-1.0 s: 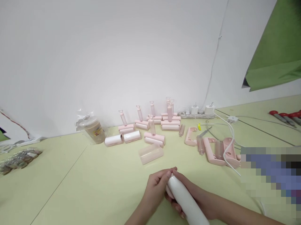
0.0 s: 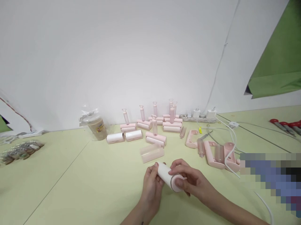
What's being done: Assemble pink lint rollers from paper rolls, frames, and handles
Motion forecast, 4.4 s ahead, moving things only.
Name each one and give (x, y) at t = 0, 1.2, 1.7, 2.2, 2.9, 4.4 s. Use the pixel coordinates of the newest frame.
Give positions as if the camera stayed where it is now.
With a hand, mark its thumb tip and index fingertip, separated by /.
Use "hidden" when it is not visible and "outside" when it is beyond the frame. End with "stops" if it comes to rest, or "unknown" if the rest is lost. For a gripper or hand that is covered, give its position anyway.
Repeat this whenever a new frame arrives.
white paper roll: (168, 176) (169, 180) (162, 183) (157, 177) (156, 177) (172, 192)
round pink end cap: (178, 182) (175, 189) hidden hidden hidden hidden
pink roller frame: (190, 139) (190, 139) (189, 141) (186, 145) (180, 152) (180, 200)
left hand: (156, 162)/(160, 169) (157, 163)/(164, 172) (156, 161)/(162, 165) (149, 159)/(151, 159) (148, 159)/(150, 159) (178, 213)/(177, 182)
right hand: (175, 178)/(168, 175) (173, 188)/(167, 180) (179, 134)/(180, 132) unknown

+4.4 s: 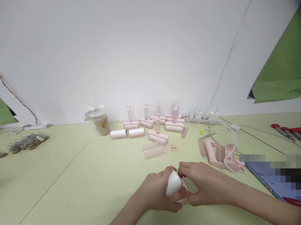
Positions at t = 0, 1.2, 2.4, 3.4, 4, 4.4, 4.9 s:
white paper roll: (174, 186) (171, 173) (170, 173) (171, 175) (172, 177) (174, 185) (169, 185)
pink roller frame: (181, 193) (180, 170) (169, 166) (169, 168) (167, 172) (168, 182) (168, 176)
translucent roller cover: (154, 151) (154, 151) (170, 178) (172, 179) (174, 180) (176, 188) (169, 189)
translucent pink handle tube: (202, 147) (202, 147) hidden (172, 154) (171, 155) (170, 158) (167, 165)
left hand: (179, 204)/(179, 177) (182, 189)/(171, 157) (163, 180)/(161, 162) (165, 183)/(162, 163) (169, 186)/(159, 172) (175, 198)/(164, 185) (160, 196)/(155, 164)
right hand: (187, 192)/(185, 186) (181, 172)/(170, 165) (189, 139)/(188, 140) (172, 159)/(170, 149) (169, 158)/(175, 156) (167, 164)/(177, 162) (173, 143)/(176, 146)

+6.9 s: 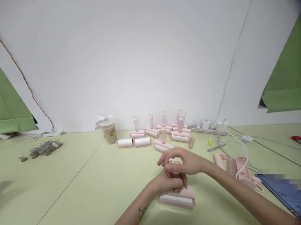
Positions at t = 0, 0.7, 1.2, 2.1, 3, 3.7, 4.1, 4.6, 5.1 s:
white paper roll: (177, 200) (176, 201) hidden hidden (163, 150) (166, 150) stops
pink roller frame: (179, 193) (181, 195) (179, 213) (177, 205) (163, 145) (166, 145) stops
translucent roller cover: (177, 204) (176, 206) hidden hidden (163, 153) (166, 152) stops
translucent pink handle tube: (175, 172) (177, 178) (178, 182) (176, 185) (164, 136) stops
pink hanging loop cap: (175, 163) (174, 161) (178, 172) (177, 170) (165, 127) stops
white paper roll: (125, 142) (125, 142) (125, 142) (125, 142) (124, 142) (170, 174) (177, 174) (175, 179) (172, 185)
translucent roller cover: (126, 146) (126, 146) (126, 146) (126, 146) (124, 146) (161, 173) (151, 151) (156, 161) (156, 161)
round pink end cap: hidden hidden hidden hidden hidden hidden (168, 169) (167, 173) (153, 167)
left hand: (179, 185)/(183, 188) (181, 191)/(184, 196) (186, 189)/(187, 183) (186, 201)/(178, 183) (127, 145)/(117, 139) (166, 157)/(158, 157) (147, 142)/(145, 140) (161, 180)/(159, 164) (152, 164)/(155, 162)
right hand: (166, 170)/(160, 168) (169, 171)/(159, 188) (183, 157)/(169, 160) (184, 224)/(171, 169) (167, 151)/(166, 141) (173, 158)/(159, 166) (178, 158)/(165, 161) (175, 162)/(164, 165) (168, 172)/(162, 175)

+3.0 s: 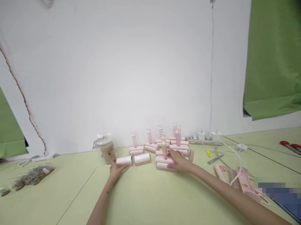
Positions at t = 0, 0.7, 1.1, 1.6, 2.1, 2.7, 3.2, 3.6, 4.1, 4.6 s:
white paper roll: (124, 161) (176, 192) (184, 192) (181, 197) (177, 204) outside (184, 224) outside (164, 200) (163, 198)
translucent roller cover: (125, 165) (165, 192) (152, 168) (158, 178) stops
round pink end cap: hidden hidden (173, 188) (172, 192) (156, 186) (168, 201) (170, 195) (172, 198) hidden hidden
round pink end cap: hidden hidden (172, 198) (173, 204) (168, 198) (171, 224) (172, 222) (169, 222) (172, 201) (166, 211)
left hand: (127, 163)/(117, 157) (168, 173)/(160, 174) (147, 158)/(145, 156) (166, 201)/(162, 183) (155, 183)/(158, 180) (165, 188)/(169, 192) (167, 194)/(173, 188) (170, 197)/(175, 192) (162, 193)/(170, 195) (158, 187)/(168, 190)
right hand: (169, 166)/(167, 156) (176, 173)/(162, 185) (181, 173)/(168, 178) (178, 178)/(168, 183) (172, 190)/(167, 196) (173, 216)/outside (173, 210)/outside (172, 203)/outside (180, 215)/(170, 204) outside

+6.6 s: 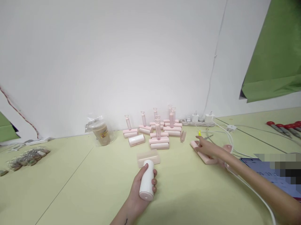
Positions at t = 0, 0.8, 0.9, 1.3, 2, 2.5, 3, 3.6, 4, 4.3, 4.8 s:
white paper roll: (147, 179) (165, 178) (166, 179) (170, 180) (169, 195) (172, 208) (163, 192) (167, 185) (179, 168) (173, 176) (175, 184)
translucent roller cover: (149, 157) (149, 157) (149, 157) (149, 157) (149, 157) (149, 157) (149, 157) (149, 157) (151, 159) (179, 187) (181, 189)
pink roller frame: (201, 154) (176, 179) (177, 179) (178, 176) (178, 204) (183, 219) (169, 200) (170, 173) (178, 159) (172, 167) (173, 174)
left hand: (149, 164)/(150, 167) (161, 162)/(157, 158) (163, 162)/(158, 158) (184, 182)/(161, 159) outside/(175, 189) outside/(180, 205) (170, 219)/(172, 180) (179, 194)/(169, 165) (148, 165)/(138, 150) (173, 193)/(166, 172) (170, 192)/(165, 172)
right hand: (195, 147)/(195, 136) (170, 164)/(164, 159) (171, 164)/(164, 158) (173, 162)/(168, 158) (185, 205)/(184, 196) (196, 215)/(188, 215) (178, 205)/(171, 190) (173, 181)/(165, 178) (179, 157)/(176, 157) (171, 169)/(172, 166) (172, 181)/(175, 176)

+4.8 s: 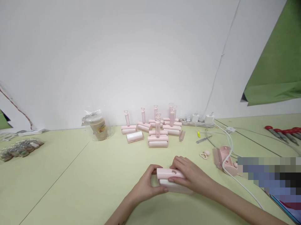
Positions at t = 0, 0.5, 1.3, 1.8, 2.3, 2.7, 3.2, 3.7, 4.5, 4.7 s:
white paper roll: (172, 183) (175, 185) (176, 186) (176, 187) (177, 189) (175, 190) (176, 188) (176, 188) (179, 185) (179, 186)
pink roller frame: (171, 174) (175, 177) (174, 178) (175, 179) (168, 178) (175, 181) (180, 180) stops
translucent pink handle tube: (182, 135) (182, 136) (175, 171) (174, 173) (173, 174) (176, 170) (174, 161) (175, 163) hidden hidden
pink hanging loop cap: (205, 154) (205, 154) hidden hidden hidden (204, 154) (178, 146) (177, 154) stops
left hand: (167, 191)/(163, 171) (164, 191)/(159, 163) (167, 191)/(163, 171) (167, 191)/(163, 171) (166, 193)/(162, 172) (170, 182)/(155, 145) (182, 165)/(188, 168) (183, 166)/(186, 173) (180, 152)/(178, 163) (179, 155)/(176, 165)
right hand: (169, 180)/(173, 176) (178, 133)/(176, 131) (182, 172)/(188, 177) (178, 170)/(182, 176) (167, 176)/(173, 175) (198, 151)/(195, 149) (178, 143)/(181, 143) (178, 154)/(178, 157) (171, 156)/(167, 163) (171, 158)/(168, 164)

